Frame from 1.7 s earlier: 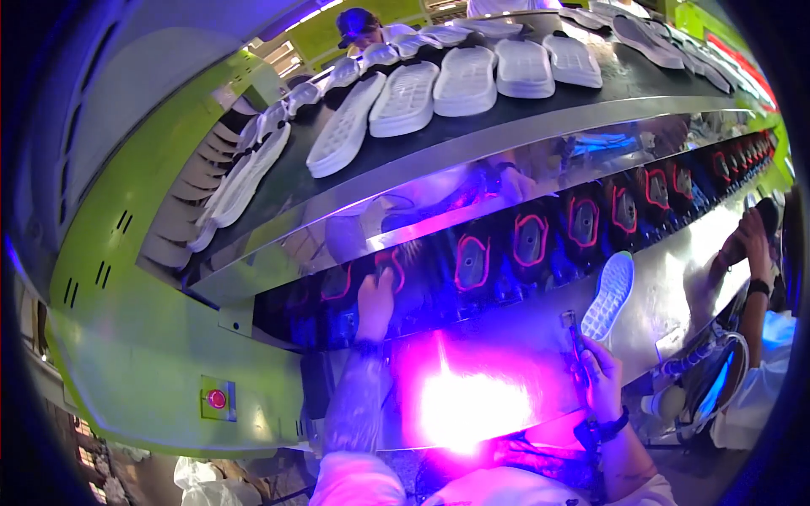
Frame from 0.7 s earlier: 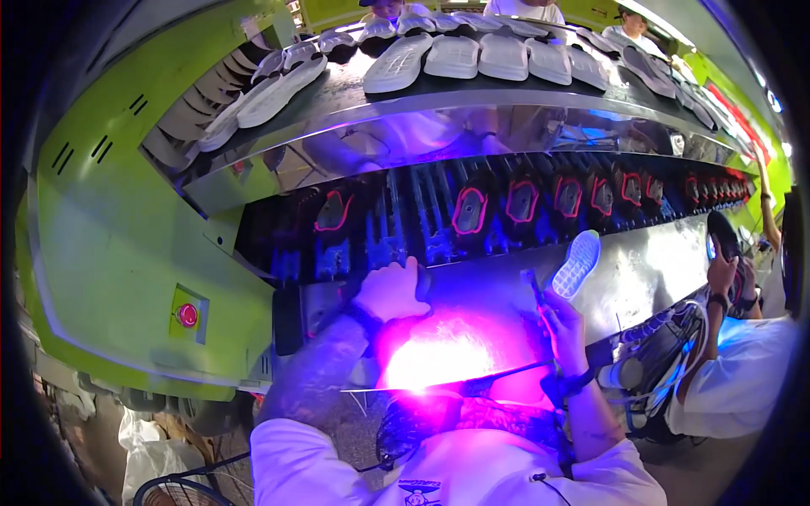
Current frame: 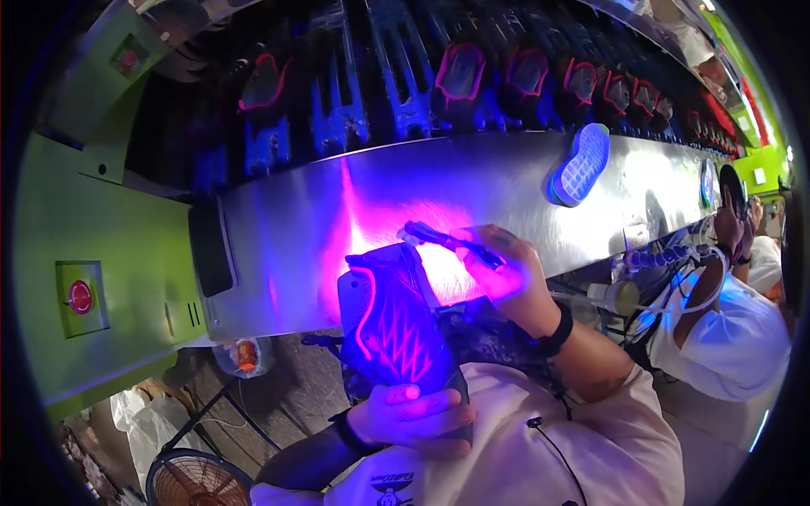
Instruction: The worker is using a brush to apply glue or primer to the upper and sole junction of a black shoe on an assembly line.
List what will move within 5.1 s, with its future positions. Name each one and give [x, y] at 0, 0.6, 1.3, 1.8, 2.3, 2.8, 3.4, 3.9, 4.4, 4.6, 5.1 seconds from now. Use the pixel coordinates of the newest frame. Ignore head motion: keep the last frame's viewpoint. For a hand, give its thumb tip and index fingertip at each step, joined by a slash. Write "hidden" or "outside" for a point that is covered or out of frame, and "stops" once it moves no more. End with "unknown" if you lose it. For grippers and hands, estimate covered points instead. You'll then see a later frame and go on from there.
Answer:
glue brush with dark handle: [449, 243] [446, 282] [446, 315] [485, 355] [533, 365] [533, 297] [456, 276] [473, 298] [479, 315] [496, 339] [472, 320]
black shoe with pink trim: [399, 335] [394, 336] [387, 345] [389, 338] [428, 330] [432, 281] [367, 294] [403, 335] [399, 327] [411, 333] [396, 323]
left hand: [444, 427]/[473, 440] [449, 415]/[469, 459] [452, 413]/[453, 462] [435, 391]/[429, 404] [484, 366]/[431, 326] [478, 314]/[397, 175] [408, 378]/[330, 246] [429, 416]/[358, 296] [426, 394]/[345, 267] [428, 384]/[354, 266] [398, 359]/[335, 266]
right hand: [466, 254]/[460, 233] [468, 302]/[459, 277] [469, 332]/[456, 307] [517, 373]/[509, 344] [561, 386]/[558, 352] [574, 318]/[578, 282] [491, 297]/[482, 258] [517, 327]/[510, 287] [512, 344]/[508, 312] [522, 356]/[516, 333] [511, 346]/[505, 316]

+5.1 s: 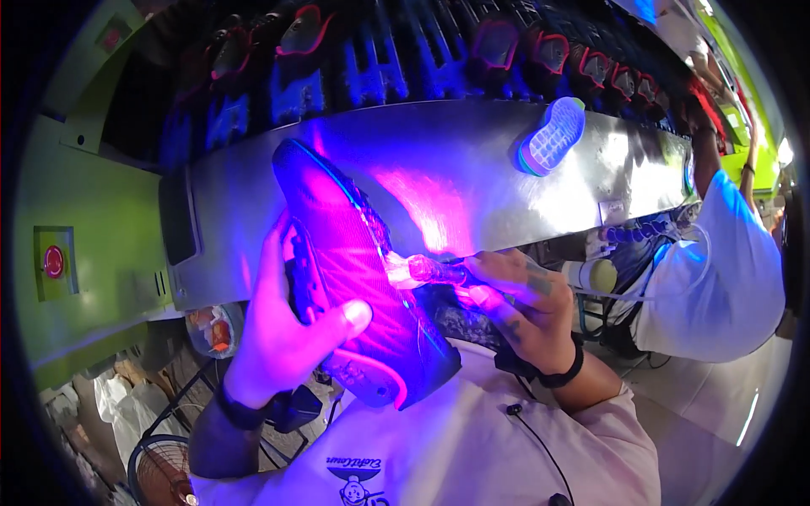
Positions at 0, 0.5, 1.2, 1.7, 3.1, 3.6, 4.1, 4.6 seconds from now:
glue brush with dark handle: [434, 271] [460, 285] [501, 267] [533, 288] [512, 172] [518, 177] [513, 179] [456, 195]
black shoe with pink trim: [358, 278] [351, 272] [381, 291] [409, 332] [485, 34] [492, 44] stops
black shoe with pink trim: [229, 53] [229, 53] [229, 53] [229, 53] [229, 53] [229, 53] [281, 138] [354, 243]
left hand: [355, 309]/[297, 213] [310, 255]/[284, 203] [293, 241]/[339, 229] [359, 324]/[395, 306] [471, 44]/[446, 21] [415, 52]/[404, 23] [371, 26]/[353, 12] [388, 297]/[299, 213]
right hand: [477, 301]/[468, 267] [500, 309]/[492, 275] [559, 265]/[557, 237] [583, 263]/[595, 245] [521, 187]/[516, 172] [529, 194]/[523, 178] [524, 194]/[517, 182] [475, 218]/[473, 191]

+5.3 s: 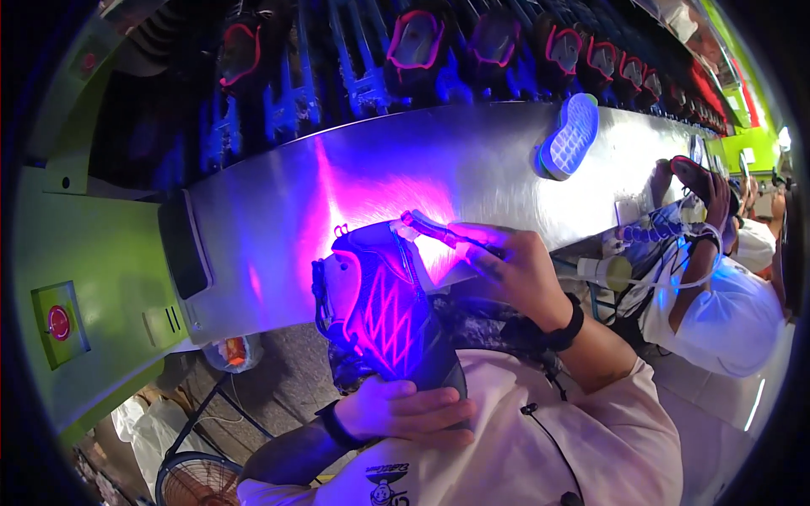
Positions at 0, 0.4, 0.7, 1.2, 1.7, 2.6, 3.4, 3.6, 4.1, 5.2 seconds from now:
glue brush with dark handle: [440, 233] [442, 270] [458, 311] [453, 309] [509, 334] [553, 260] [487, 238] [495, 268] [483, 291] [482, 313]
black shoe with pink trim: [392, 323] [386, 319] [382, 319] [381, 323] [396, 317] [439, 236] [415, 315] [409, 312] [390, 308] [369, 290]
left hand: [437, 408]/[477, 429] [447, 416]/[480, 433] [445, 417]/[475, 433] [447, 419]/[469, 436] [458, 387]/[448, 351] [488, 292]/[429, 105] [435, 410]/[368, 289] [438, 409]/[362, 282] [423, 390]/[341, 257] [359, 310]/[309, 230]
right hand: [462, 253]/[455, 235] [468, 296]/[459, 265] [483, 325]/[472, 295] [486, 327]/[476, 299] [542, 357]/[539, 324] [587, 286]/[600, 248] [546, 284]/[536, 232] [542, 305]/[540, 263] [516, 325]/[517, 289] [524, 336]/[514, 305]

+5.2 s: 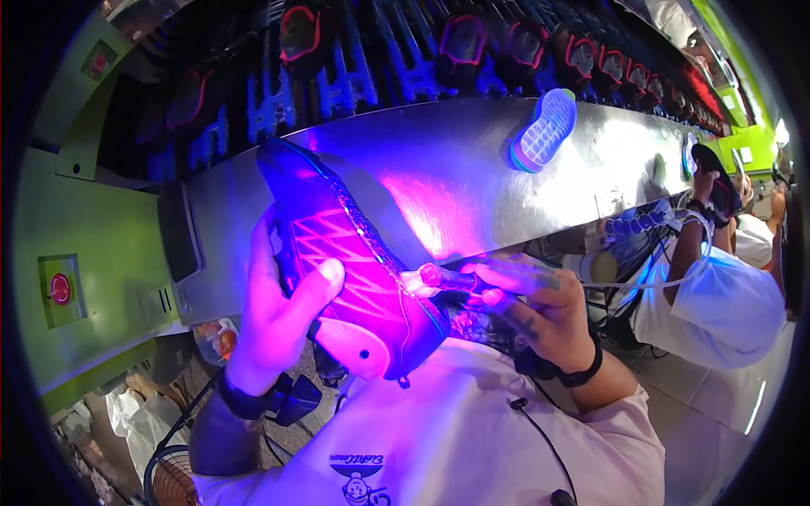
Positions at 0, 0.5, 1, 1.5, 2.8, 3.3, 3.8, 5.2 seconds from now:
glue brush with dark handle: [448, 280] [466, 270] [494, 263] [525, 272] [485, 179] [500, 166] [509, 169] [403, 236]
black shoe with pink trim: [351, 266] [349, 262] [371, 286] [400, 321] [348, 161] [399, 47] [400, 53] [400, 53]
black shoe with pink trim: [299, 34] [299, 34] [299, 34] [299, 34] [299, 34] [299, 34] [408, 8] [347, 273]
left hand: [331, 265]/[296, 202] [295, 237]/[299, 209] [279, 252]/[314, 233] [383, 322]/[420, 329] [358, 142]/[319, 108] [447, 45]/[416, 11] [347, 49]/[323, 25] [396, 350]/[290, 333]
right hand: [490, 303]/[478, 271] [510, 296]/[500, 261] [557, 259]/[551, 227] [574, 254]/[584, 234] [498, 208]/[494, 183] [513, 194]/[512, 170] [521, 193]/[516, 171] [417, 258]/[411, 228]

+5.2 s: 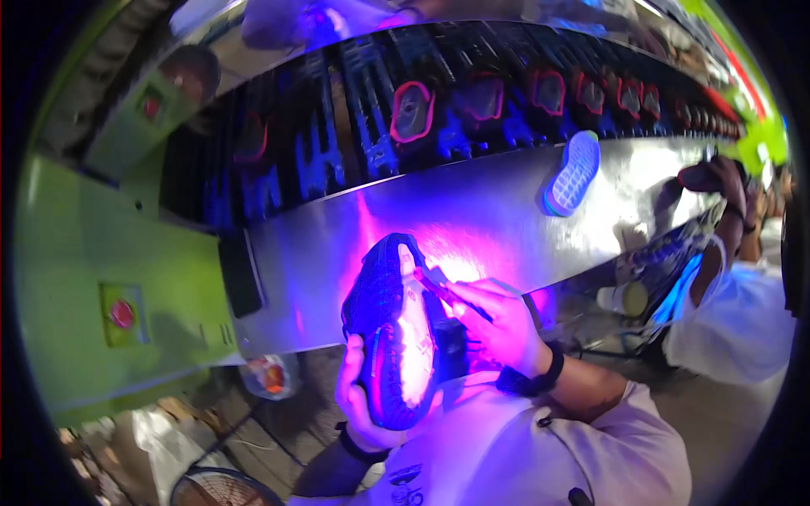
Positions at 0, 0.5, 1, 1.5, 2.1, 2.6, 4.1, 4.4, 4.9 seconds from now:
glue brush with dark handle: [445, 292] [466, 247] [466, 271] [477, 312] [471, 310] [504, 338] [520, 249] [544, 254] [527, 258]
black shoe with pink trim: [395, 329] [423, 334] [421, 333] [420, 332] [420, 331] [431, 334] [449, 238] [470, 258] [456, 245]
left hand: [439, 396]/[348, 386] [453, 430]/[477, 428] [459, 436]/[487, 438] [461, 436]/[488, 433] [458, 429]/[479, 431] [466, 404]/[462, 398] [483, 294]/[426, 162] [499, 305]/[465, 193] [483, 296]/[431, 164]
right hand: [459, 312]/[452, 284] [482, 261]/[478, 241] [489, 291]/[481, 270] [501, 330]/[492, 303] [494, 325]/[485, 300] [534, 358]/[526, 327] [540, 279]/[541, 240] [571, 289]/[571, 247] [557, 283]/[553, 252]

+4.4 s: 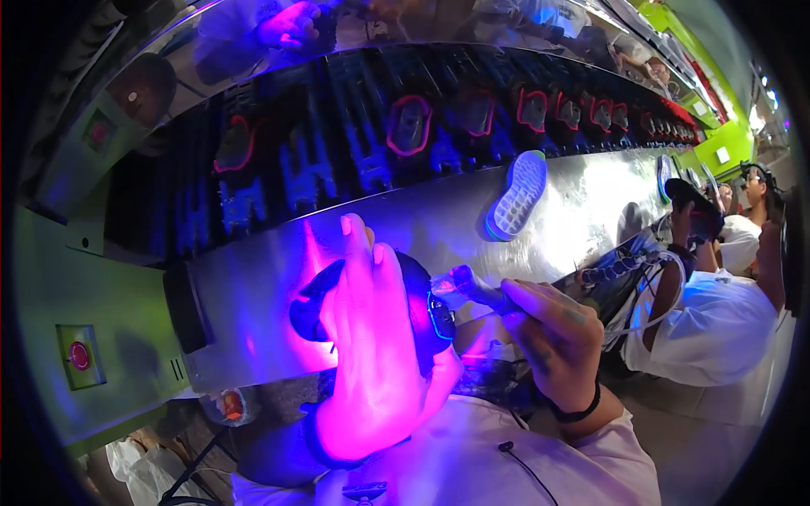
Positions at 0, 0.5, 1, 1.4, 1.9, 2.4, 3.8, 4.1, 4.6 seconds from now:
glue brush with dark handle: [476, 290] [458, 293] [387, 319] [427, 289] [436, 312] [453, 351] [476, 332] [485, 341] [494, 359]
black shoe with pink trim: [392, 304] [377, 292] [337, 333] [391, 360] [373, 350] [379, 353] [374, 349] [373, 362] [389, 388]
left hand: [430, 343]/[380, 242] [413, 335]/[346, 212] [364, 396]/[295, 296] [408, 424]/[345, 330] [389, 415]/[323, 306] [390, 394]/[322, 294] [295, 317]/[328, 305] [292, 328]/[327, 310] [364, 413]/[393, 387]
right hand: [507, 322]/[504, 282] [492, 316]/[485, 287] [420, 342]/[408, 307] [472, 318]/[461, 279] [470, 337]/[458, 301] [480, 371]/[475, 342] [520, 343]/[507, 317] [539, 329]/[528, 312] [535, 337]/[541, 322]

